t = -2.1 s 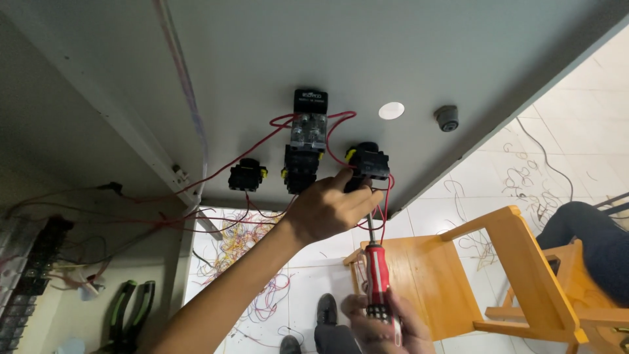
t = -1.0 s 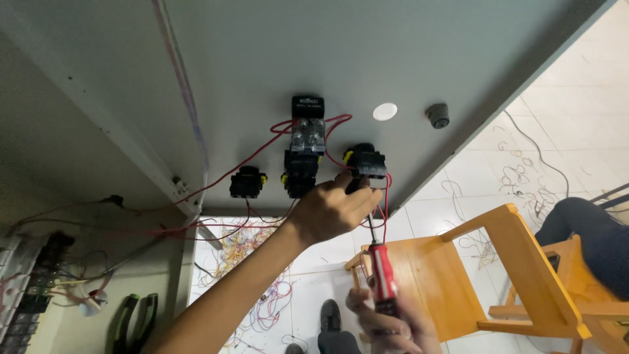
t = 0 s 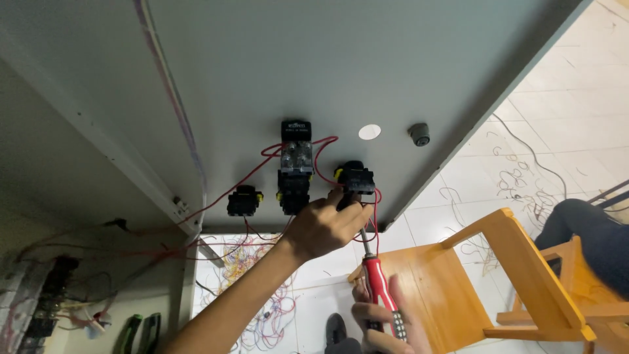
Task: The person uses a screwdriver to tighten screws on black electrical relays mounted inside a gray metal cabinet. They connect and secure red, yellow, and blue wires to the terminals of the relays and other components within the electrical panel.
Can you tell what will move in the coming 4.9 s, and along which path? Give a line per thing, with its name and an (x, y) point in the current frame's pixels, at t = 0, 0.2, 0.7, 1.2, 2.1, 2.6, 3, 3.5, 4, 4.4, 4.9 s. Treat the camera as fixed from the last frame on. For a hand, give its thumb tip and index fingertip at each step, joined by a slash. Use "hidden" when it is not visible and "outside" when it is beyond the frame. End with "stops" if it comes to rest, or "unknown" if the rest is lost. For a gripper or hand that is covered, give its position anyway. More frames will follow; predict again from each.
red-handled screwdriver: (375, 277) (363, 277) (375, 278) (366, 286) (419, 287) (405, 279) (425, 295) (474, 289) (400, 273) (350, 259) (405, 235)
red wire with black tape splice: (377, 248) (377, 252) (377, 248) (380, 258) (378, 266) (384, 285) (393, 288) (427, 282) (377, 260) (336, 247) (298, 207)
left hand: (362, 201)/(364, 209) (362, 201)/(366, 209) (361, 204)/(367, 209) (358, 201)/(368, 206) (348, 200)/(361, 209) (338, 206)/(352, 201) (339, 204)/(351, 203) (333, 209)/(352, 203) (379, 353)/(381, 340) (311, 281)/(315, 268) (251, 179)/(250, 167)
right hand: (390, 283)/(371, 292) (380, 293)/(349, 286) (393, 286)/(365, 289) (370, 312)/(352, 305) (386, 297)/(392, 284) (381, 300)/(385, 296) (390, 313)/(399, 306) (438, 295)/(447, 292) (365, 276)/(374, 284) (320, 260)/(328, 277) (389, 269)/(392, 239)

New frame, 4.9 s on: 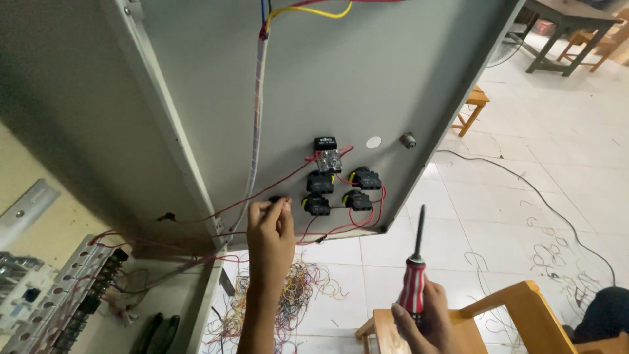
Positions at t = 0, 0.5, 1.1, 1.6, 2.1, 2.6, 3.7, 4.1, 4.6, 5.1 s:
red-handled screwdriver: (414, 280) (404, 259) (343, 243) (338, 237) (340, 230) (344, 232) (346, 240) (346, 240) (365, 246) (384, 253)
red wire with black tape splice: (320, 239) (320, 239) (319, 230) (318, 223) (319, 221) (320, 220) (318, 224) stops
left hand: (286, 209)/(287, 200) (297, 212)/(296, 200) (299, 198)/(301, 189) (298, 193)/(296, 196) (300, 194)/(313, 178) (301, 192)/(302, 190) (301, 194)/(315, 175) (301, 198)/(313, 181) (298, 198)/(303, 195) (300, 192)/(305, 190)
right hand: (395, 310)/(401, 283) (423, 280)/(445, 264) (338, 280)/(361, 275) (329, 274)/(352, 269) (338, 252)/(349, 274) (350, 281)/(351, 260) (364, 273)/(361, 254) (363, 273)/(359, 257) unknown

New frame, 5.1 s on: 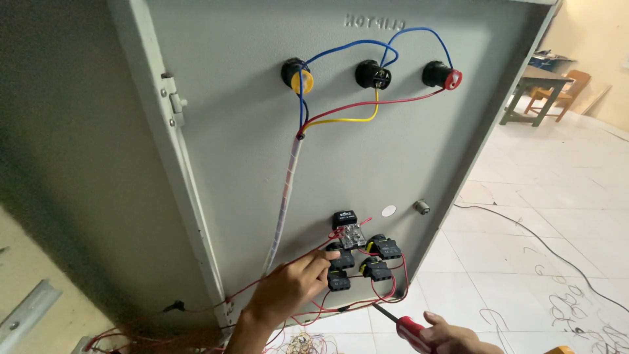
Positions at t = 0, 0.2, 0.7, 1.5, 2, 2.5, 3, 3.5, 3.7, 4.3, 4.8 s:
red-handled screwdriver: (411, 331) (415, 333) (367, 298) (358, 295) (359, 300) (360, 305) (379, 302) (410, 339) (389, 330) (363, 330) (357, 338)
left hand: (319, 269)/(324, 267) (319, 271)/(331, 261) (319, 271)/(334, 255) (319, 268)/(318, 278) (320, 271)/(323, 271) (322, 269)/(334, 257) stops
right hand: (420, 352)/(429, 345) (425, 345)/(433, 342) (359, 295)/(350, 256) (349, 290)/(339, 259) (350, 295)/(341, 263) (351, 297)/(342, 264) (363, 293)/(358, 277) outside outside outside outside

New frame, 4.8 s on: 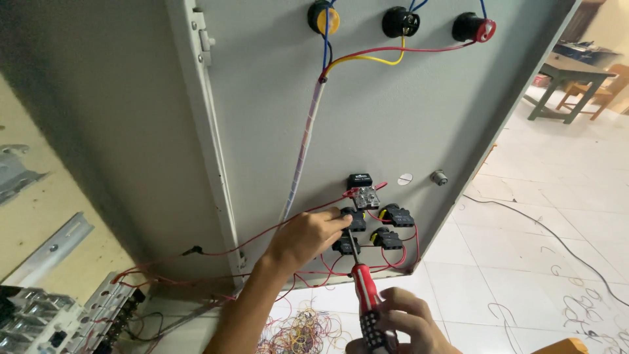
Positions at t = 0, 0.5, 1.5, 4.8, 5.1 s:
red-handled screwdriver: (365, 286) (370, 282) hidden hidden (353, 300)
left hand: (336, 230)/(349, 220) (338, 229)/(350, 220) (323, 224)/(345, 215) (339, 237)/(350, 228) (339, 239)/(349, 230)
right hand: (356, 350)/(380, 318) (369, 342)/(367, 311) (356, 247)/(354, 215) unknown

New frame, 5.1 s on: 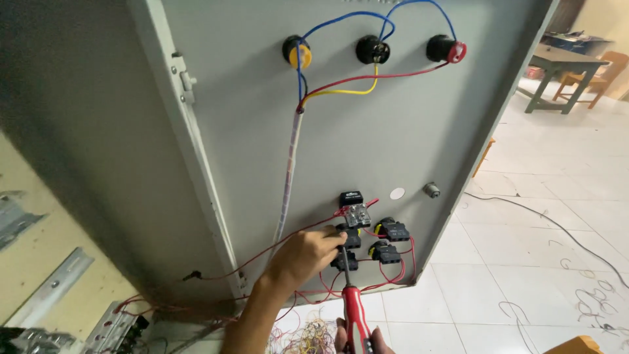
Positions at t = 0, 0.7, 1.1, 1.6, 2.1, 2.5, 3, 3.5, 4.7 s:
red-handled screwdriver: (354, 308) (361, 302) (362, 304) (363, 311) (364, 314) (354, 319) (355, 320) (369, 313) (361, 315)
red wire with black tape splice: (341, 293) (350, 294) (350, 298) (349, 303) (349, 306) (338, 309) (336, 313) (351, 313) (346, 311)
right hand: (375, 328)/(341, 323) (394, 309)/(358, 315) (387, 309)/(353, 308) (382, 310)/(352, 315) (382, 314)/(357, 321) (374, 330)/(336, 324) (379, 329)/(339, 327) (394, 321)/(356, 319) (382, 322)/(337, 322)

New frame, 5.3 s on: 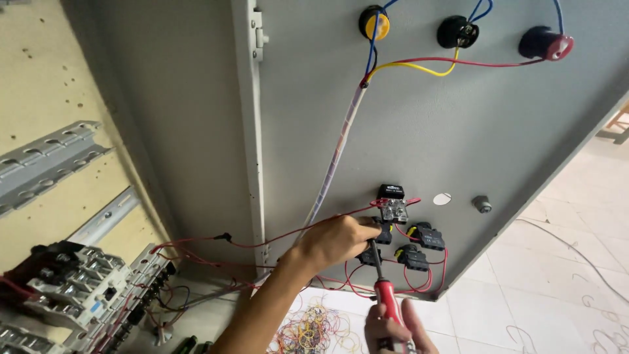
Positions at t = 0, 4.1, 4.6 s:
red wire with black tape splice: (371, 298) (354, 282) (388, 282)

